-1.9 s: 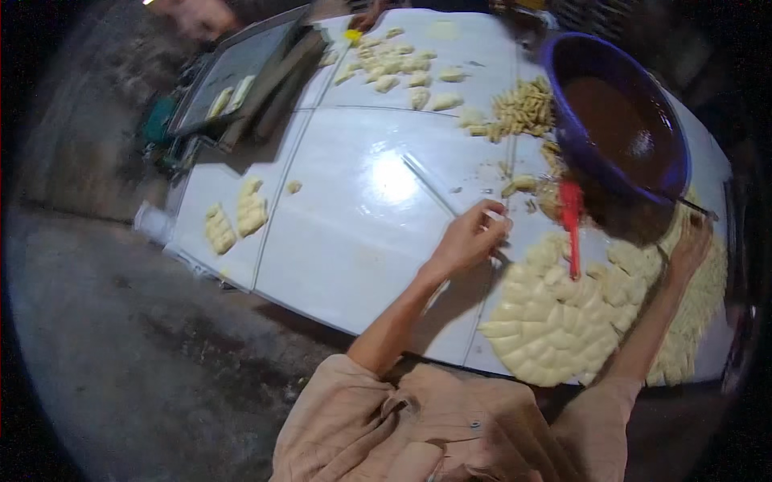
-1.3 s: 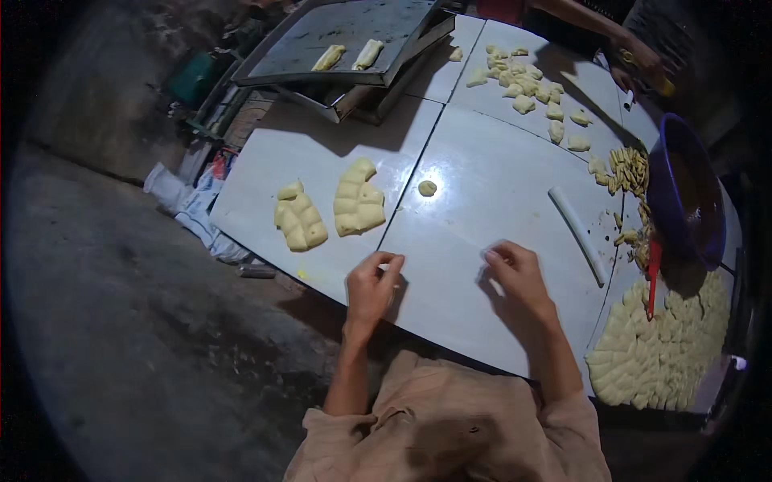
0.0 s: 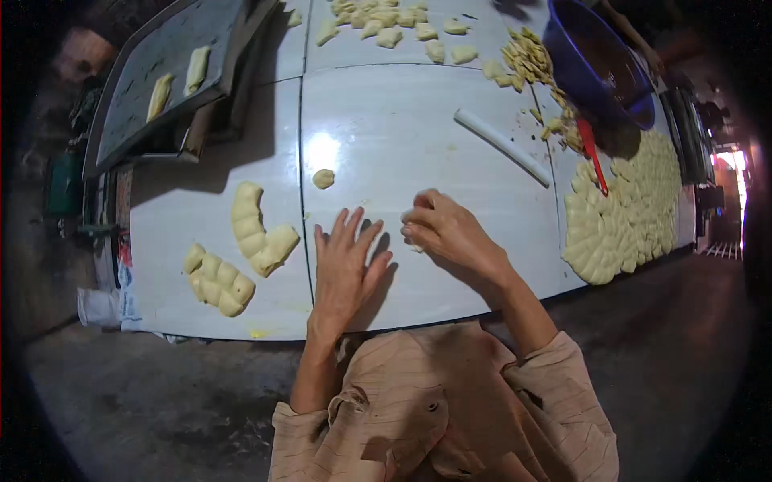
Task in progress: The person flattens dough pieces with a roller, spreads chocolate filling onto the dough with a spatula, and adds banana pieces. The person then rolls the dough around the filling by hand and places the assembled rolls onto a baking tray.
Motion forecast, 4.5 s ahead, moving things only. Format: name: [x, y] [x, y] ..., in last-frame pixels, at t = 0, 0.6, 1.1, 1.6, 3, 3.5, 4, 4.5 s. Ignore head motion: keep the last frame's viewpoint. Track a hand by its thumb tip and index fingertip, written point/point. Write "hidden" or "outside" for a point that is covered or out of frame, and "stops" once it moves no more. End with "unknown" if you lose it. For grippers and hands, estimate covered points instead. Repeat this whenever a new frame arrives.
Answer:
white pipe roller: [504, 146] [504, 146] [454, 164] [413, 213] [418, 233] [395, 180] [446, 144] [446, 144]
small dough piece with a brown speck: [417, 241] [424, 231] [419, 233] [419, 230] stops
left hand: [387, 253]/[376, 221] [415, 279]/[412, 236] [397, 283]/[382, 244] [384, 194]/[367, 165] [392, 234]/[368, 206] [360, 130]/[344, 103] [405, 215]/[385, 176] [432, 201]/[426, 165]
right hand: [411, 239]/[411, 233] [439, 265]/[440, 229] [491, 184]/[492, 164] [429, 180]/[434, 147] [435, 220]/[430, 188] [408, 140]/[405, 104] [397, 214]/[397, 173] [552, 193]/[554, 187]

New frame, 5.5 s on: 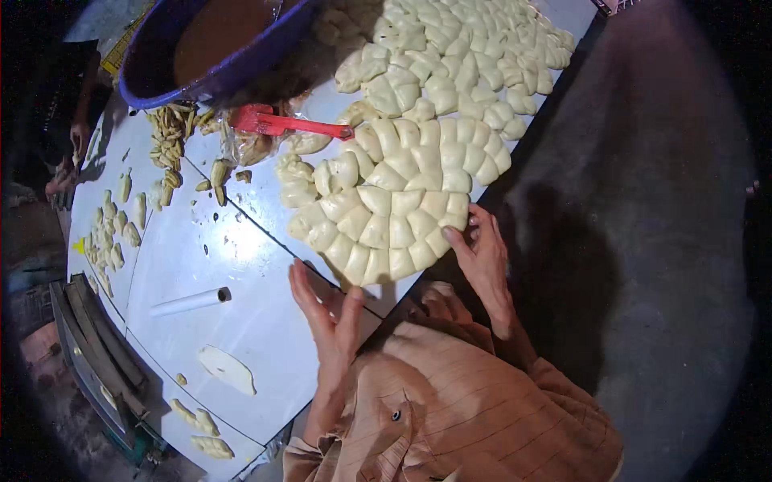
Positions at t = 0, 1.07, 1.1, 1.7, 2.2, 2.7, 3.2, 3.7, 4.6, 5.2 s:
large clump of dough pieces: [404, 235] [408, 239] [409, 239] [410, 241] [403, 243] [419, 240] [471, 274] [470, 270] [503, 295] [485, 389]
left hand: [354, 288]/[295, 261] [406, 278]/[406, 266] [405, 279]/[407, 268] [411, 271]/[410, 270] [409, 256]/[419, 263] [445, 282]/[443, 268] [478, 329]/[481, 311] [443, 290]/[443, 280] [427, 281]/[436, 224] [393, 470]/[400, 392]
right hand: [447, 231]/[468, 209] [477, 220]/[456, 203] [477, 220]/[455, 204] [454, 213]/[443, 198] [428, 204]/[417, 195] [477, 218]/[453, 205] [503, 280]/[493, 275] [532, 254]/[507, 236] [594, 276]/[569, 243] [528, 281]/[553, 240]

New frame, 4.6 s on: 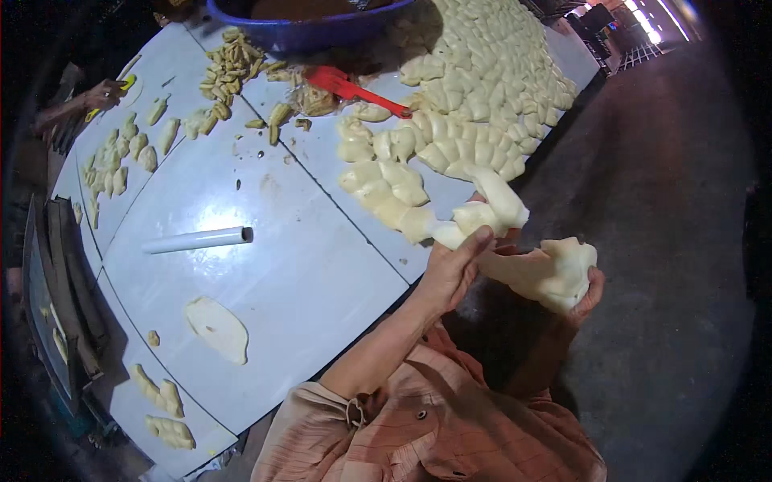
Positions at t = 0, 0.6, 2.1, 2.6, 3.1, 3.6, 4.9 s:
white pipe roller: [198, 240] [198, 240] [198, 240] [198, 240] [198, 240] [198, 240] [267, 164]
large clump of dough pieces: [531, 259] [553, 294] [132, 237] stops
small clump of dough pieces: hidden hidden hidden [404, 186] [398, 189] [461, 217] [155, 287]
left hand: [484, 226]/[481, 193] [503, 373]/[502, 281] [114, 278]/[117, 275] [157, 287]/[141, 279] [373, 205]/[369, 174] [380, 218]/[368, 186] [192, 276]/[177, 264]
right hand: [593, 264]/[570, 239] [549, 250]/[565, 222] [156, 199]/[163, 173] [404, 192]/[408, 185] [407, 199]/[417, 194] [469, 234]/[474, 165] [277, 171]/[277, 152]

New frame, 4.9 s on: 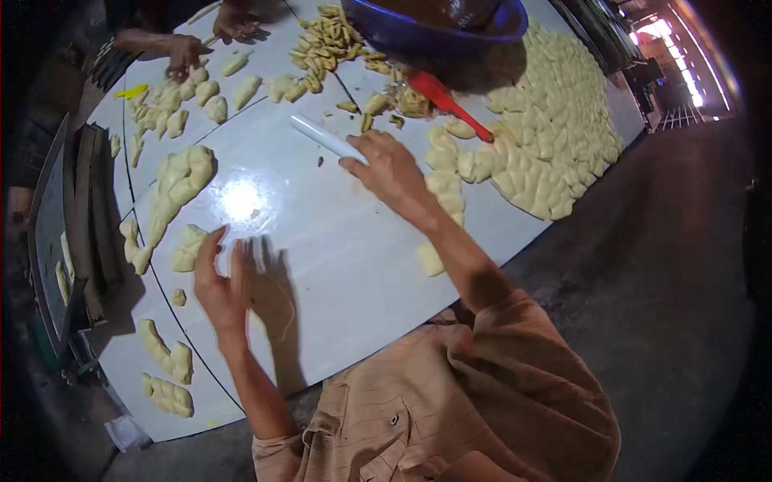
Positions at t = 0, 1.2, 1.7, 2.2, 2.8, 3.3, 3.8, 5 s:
white pipe roller: [343, 148] [360, 154] [360, 154] [360, 154] [330, 238] [305, 205] [340, 233] [317, 220]
small dough piece: [431, 258] [524, 270] [332, 249] [349, 239] [342, 254] [329, 239] stops
left hand: [241, 245]/[225, 228] [416, 253]/[416, 237] [345, 291]/[320, 261] [373, 280]/[329, 243] [360, 280]/[307, 269] [268, 201]/[238, 187] [319, 231]/[286, 207] [269, 192]/[235, 184]
right hand: [354, 157]/[356, 138] [544, 287]/[526, 260] [342, 273]/[330, 222] [356, 265]/[345, 215] [370, 218]/[350, 199] [298, 178]/[283, 141] [353, 232]/[333, 204] [301, 173]/[292, 136]

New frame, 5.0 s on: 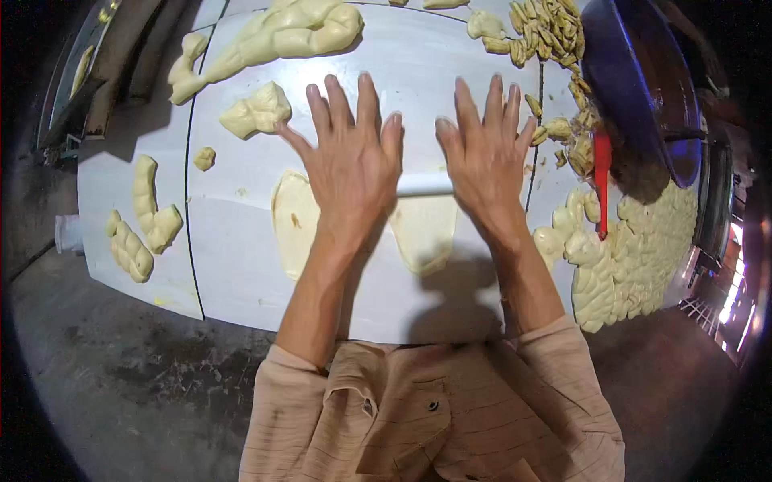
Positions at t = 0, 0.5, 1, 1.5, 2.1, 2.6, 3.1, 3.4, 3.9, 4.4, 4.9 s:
white pipe roller: [422, 183] [428, 209] [428, 280] [523, 207] stops
red spatula: [602, 177] [602, 177] [602, 177] [602, 177] [602, 177] [597, 177] [672, 148] [626, 102] [636, 115] [647, 128] [473, 239]
left hand: [395, 116]/[362, 77] [406, 165]/[392, 104] [414, 295]/[394, 252] [435, 285]/[413, 237] [421, 210]/[400, 151] [411, 214]/[375, 155] [405, 293]/[376, 247] [403, 300]/[382, 262] [403, 300]/[395, 264] [408, 300]/[406, 279] [421, 300]/[419, 277]
right hand: [440, 123]/[460, 80] [455, 221]/[452, 178] [463, 276]/[460, 256] [414, 299]/[431, 243] [412, 214]/[438, 153] [595, 180]/[606, 175] [674, 162]/[677, 152] [626, 101]/[626, 93] [638, 114]/[630, 102] [651, 136]/[636, 120] [481, 243]/[477, 226]

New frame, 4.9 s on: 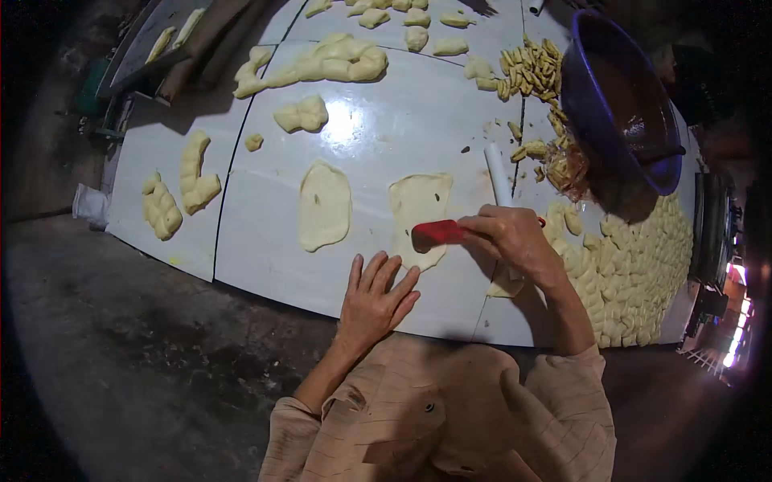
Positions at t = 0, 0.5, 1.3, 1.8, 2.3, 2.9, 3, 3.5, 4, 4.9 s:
red spatula: [461, 230] [469, 246] [641, 127] [612, 135] [620, 138] [438, 171] [373, 200] [361, 228] [365, 220] [632, 208]
left hand: [414, 294]/[414, 270] [442, 284]/[428, 234] [405, 299]/[403, 266] [405, 300]/[404, 271] [406, 299]/[405, 272] [393, 293]/[393, 264] [367, 282]/[362, 254] [358, 262]/[340, 209] [344, 274]/[339, 229] [321, 272]/[317, 245]
right hand: [467, 235]/[465, 220] [472, 253]/[475, 243] [640, 136]/[636, 133] [611, 134]/[609, 129] [618, 137]/[611, 137] [457, 173]/[453, 162] [403, 199]/[400, 184] [380, 237]/[386, 224] [379, 231]/[388, 220] [625, 219]/[630, 208]

